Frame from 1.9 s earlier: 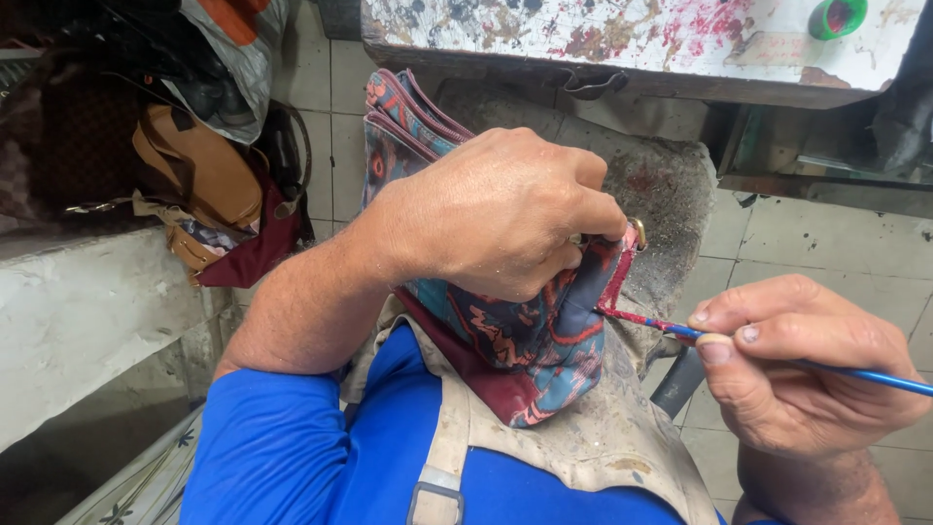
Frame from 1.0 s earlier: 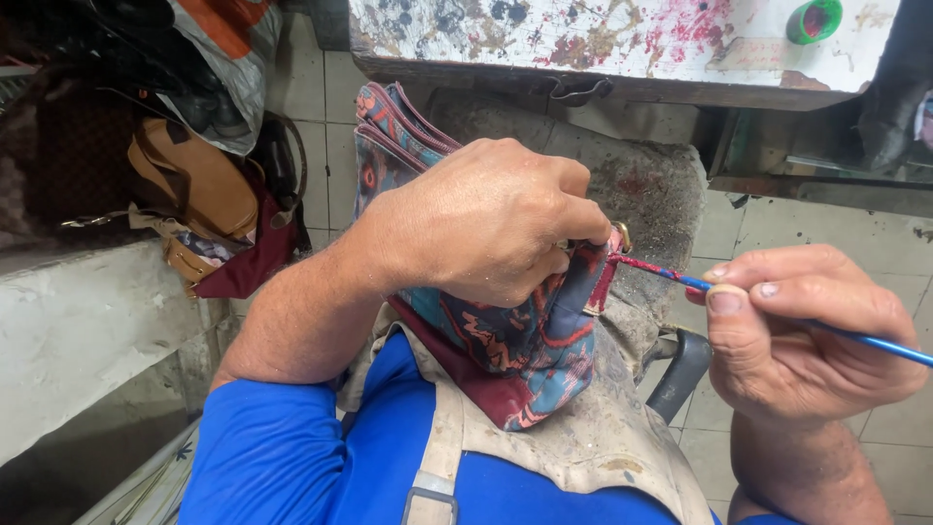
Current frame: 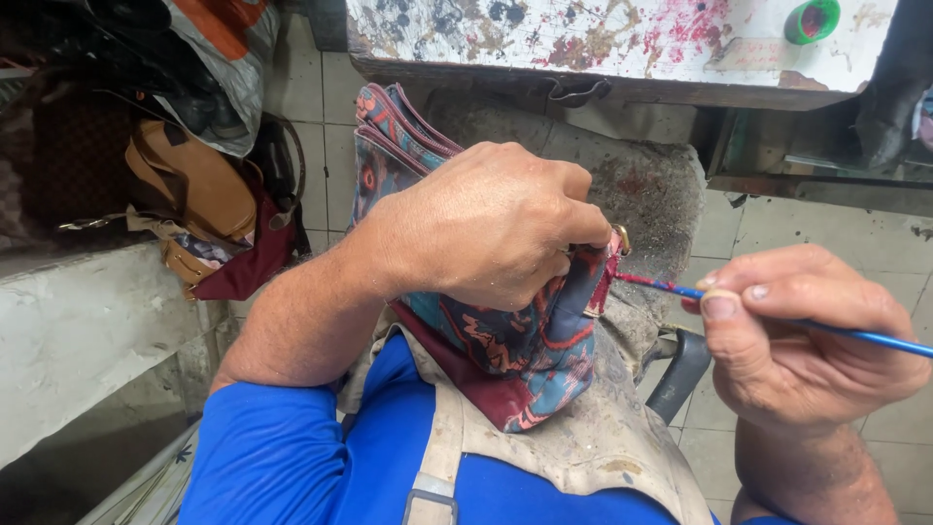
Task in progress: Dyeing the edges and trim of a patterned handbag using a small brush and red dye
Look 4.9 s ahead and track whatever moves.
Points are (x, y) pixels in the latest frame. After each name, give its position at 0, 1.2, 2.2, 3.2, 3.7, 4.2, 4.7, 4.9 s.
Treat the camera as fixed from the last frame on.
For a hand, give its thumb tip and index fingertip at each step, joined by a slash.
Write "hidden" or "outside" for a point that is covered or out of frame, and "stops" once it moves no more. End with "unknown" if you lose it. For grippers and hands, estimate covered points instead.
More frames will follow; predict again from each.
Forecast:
patterned handbag with red trim: (488, 321) (491, 321) (493, 307) (486, 301) stops
thin blue paintbrush: (773, 314) (777, 301) (747, 297) (734, 366) (733, 333) (735, 315) (739, 321) (744, 300)
left hand: (555, 262)/(567, 245) (554, 262)/(575, 248) (551, 248)/(591, 234) (548, 241)/(580, 227) stops
right hand: (718, 278)/(756, 294) (715, 270)/(753, 284) (686, 281)/(720, 283) (659, 324)/(694, 333) (650, 312)/(680, 318) (660, 299)/(693, 307) (658, 297)/(692, 307) (664, 289)/(694, 298)

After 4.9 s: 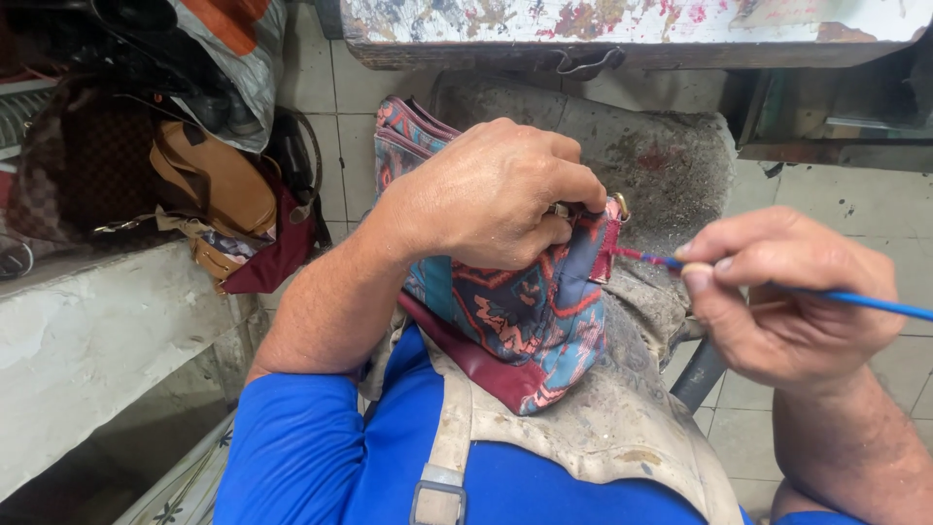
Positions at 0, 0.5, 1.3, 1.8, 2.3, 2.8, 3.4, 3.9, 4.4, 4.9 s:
thin blue paintbrush: (773, 283) (789, 281) (808, 329) (785, 337) (796, 321) (805, 331) (810, 311) (796, 321) (776, 315) (809, 255)
right hand: (683, 273)/(717, 282) (694, 277)/(730, 283) (715, 304)/(749, 302) (688, 309)/(718, 313) (721, 284)/(767, 303) (715, 286)/(754, 307) (723, 281)/(765, 295) (693, 280)/(725, 290) (677, 274)/(711, 287) (793, 245)/(834, 276)

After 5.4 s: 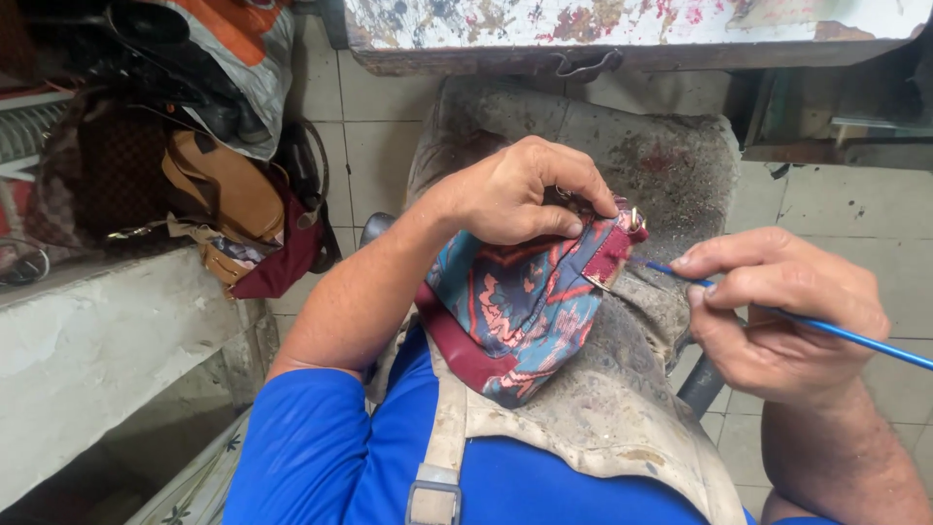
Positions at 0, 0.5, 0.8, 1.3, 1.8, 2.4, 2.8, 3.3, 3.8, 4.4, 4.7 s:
patterned handbag with red trim: (507, 281) (499, 279) (494, 279) (493, 278) (497, 277) (497, 278) (495, 279) (493, 278) (492, 277) (479, 274) (480, 272)
thin blue paintbrush: (776, 309) (754, 318) (745, 295) (756, 286) (758, 320) (750, 323) (750, 327) (717, 332) (742, 335) (728, 313) (734, 304)
left hand: (588, 231)/(612, 213) (575, 231)/(608, 219) (564, 227)/(599, 218) (563, 229)/(596, 215) (567, 229)/(600, 216) (568, 233)/(601, 217) (566, 229)/(604, 219) (565, 228)/(599, 218) (562, 225)/(593, 217) (559, 223)/(599, 219) (563, 222)/(606, 221)
right hand: (688, 287)/(707, 303) (664, 290)/(683, 307) (657, 278)/(674, 295) (678, 283)/(697, 291) (673, 297)/(690, 312) (668, 295)/(684, 319) (662, 297)/(680, 316) (649, 296)/(663, 325) (668, 309)/(689, 335) (659, 287)/(677, 326) (660, 284)/(678, 317)

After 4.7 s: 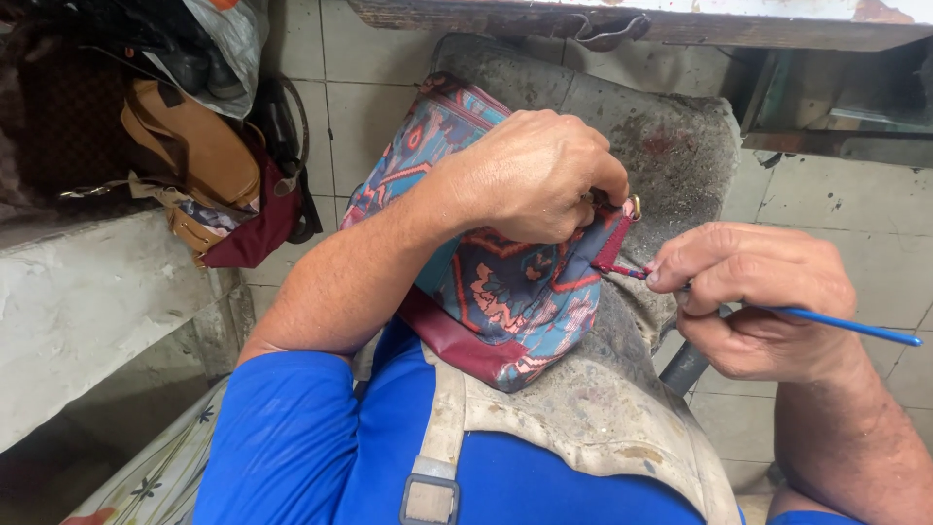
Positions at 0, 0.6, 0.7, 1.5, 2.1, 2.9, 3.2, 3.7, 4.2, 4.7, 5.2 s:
patterned handbag with red trim: (481, 255) (483, 256) (483, 256) (492, 253) (509, 261) (508, 263) (507, 265) (507, 266) (507, 265) (522, 266) (520, 266)
thin blue paintbrush: (761, 303) (755, 294) (766, 297) (788, 286) (816, 295) (807, 296) (791, 312) (776, 329) (794, 298) (809, 317) (801, 304)
left hand: (574, 206)/(618, 207) (578, 205)/(621, 211) (578, 206)/(621, 211) (575, 209)/(615, 206) (586, 215)/(621, 200) (590, 214)/(622, 205) (586, 215)/(621, 204) (585, 215)/(621, 205) (585, 214)/(617, 205) (596, 209)/(616, 192) (595, 213)/(621, 195)
right hand: (680, 278)/(699, 315) (682, 279)/(703, 314) (687, 279)/(708, 316) (699, 269)/(721, 295) (718, 269)/(746, 289) (706, 261)/(726, 277) (694, 278)/(711, 291) (687, 286)/(702, 306) (704, 254)/(722, 280) (723, 272)/(740, 294) (707, 280)/(726, 294)

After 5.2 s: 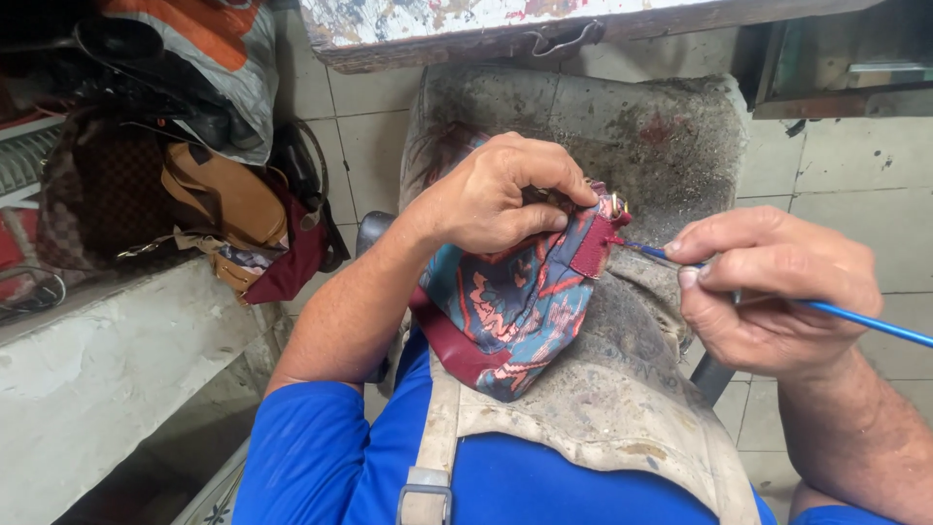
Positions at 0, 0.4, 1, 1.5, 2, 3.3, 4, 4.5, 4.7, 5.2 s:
patterned handbag with red trim: (501, 280) (498, 278) (497, 279) (497, 274) (499, 275) (502, 279) (498, 275) (497, 275) (499, 272) (508, 237)
thin blue paintbrush: (773, 293) (762, 308) (750, 305) (759, 319) (776, 324) (789, 306) (752, 316) (764, 309) (769, 313) outside
left hand: (569, 220)/(591, 200) (567, 221)/(595, 201) (567, 220)/(597, 202) (565, 220)/(593, 199) (572, 217)/(585, 197) (578, 220)/(592, 204) (570, 223)/(599, 206) (568, 222)/(597, 205) (575, 222)/(591, 204) (481, 149)/(473, 94)
right hand: (677, 277)/(697, 289) (664, 289)/(689, 306) (652, 276)/(673, 297) (673, 298)/(698, 314) (683, 300)/(703, 305) (681, 274)/(703, 291) (651, 280)/(667, 298) (669, 281)/(687, 293) (686, 294)/(706, 300) outside

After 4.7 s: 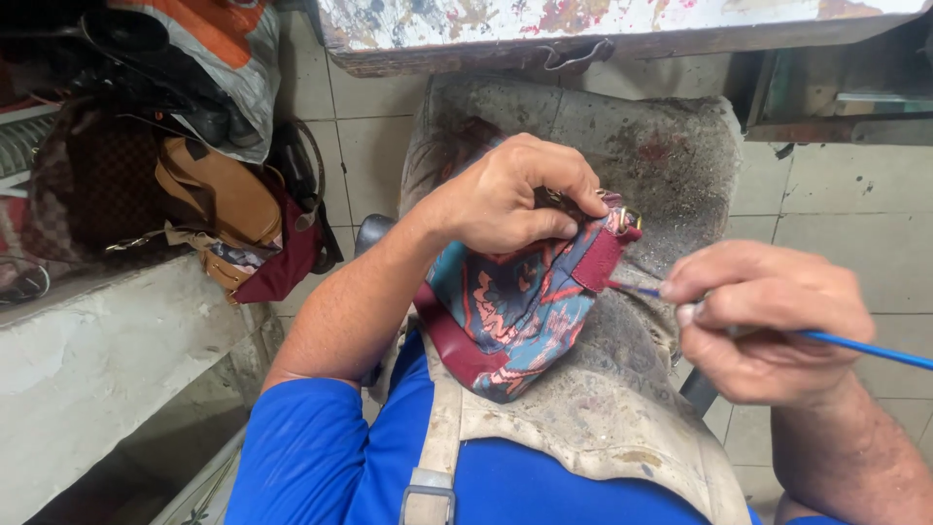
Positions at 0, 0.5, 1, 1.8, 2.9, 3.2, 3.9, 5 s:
patterned handbag with red trim: (506, 279) (522, 243) (505, 191) (523, 179) (507, 192) (551, 212) (568, 212) (562, 217)
thin blue paintbrush: (770, 325) outside outside outside (910, 232) (865, 289) (768, 318) (764, 341)
left hand: (582, 232)/(599, 215) (499, 157)/(496, 104) (439, 233)/(425, 171) (479, 266)/(434, 247) (503, 237)/(470, 252) (526, 259)/(521, 276) (550, 272)/(540, 299) (547, 274)/(536, 306)
right hand: (690, 305)/(709, 312) outside outside outside unknown

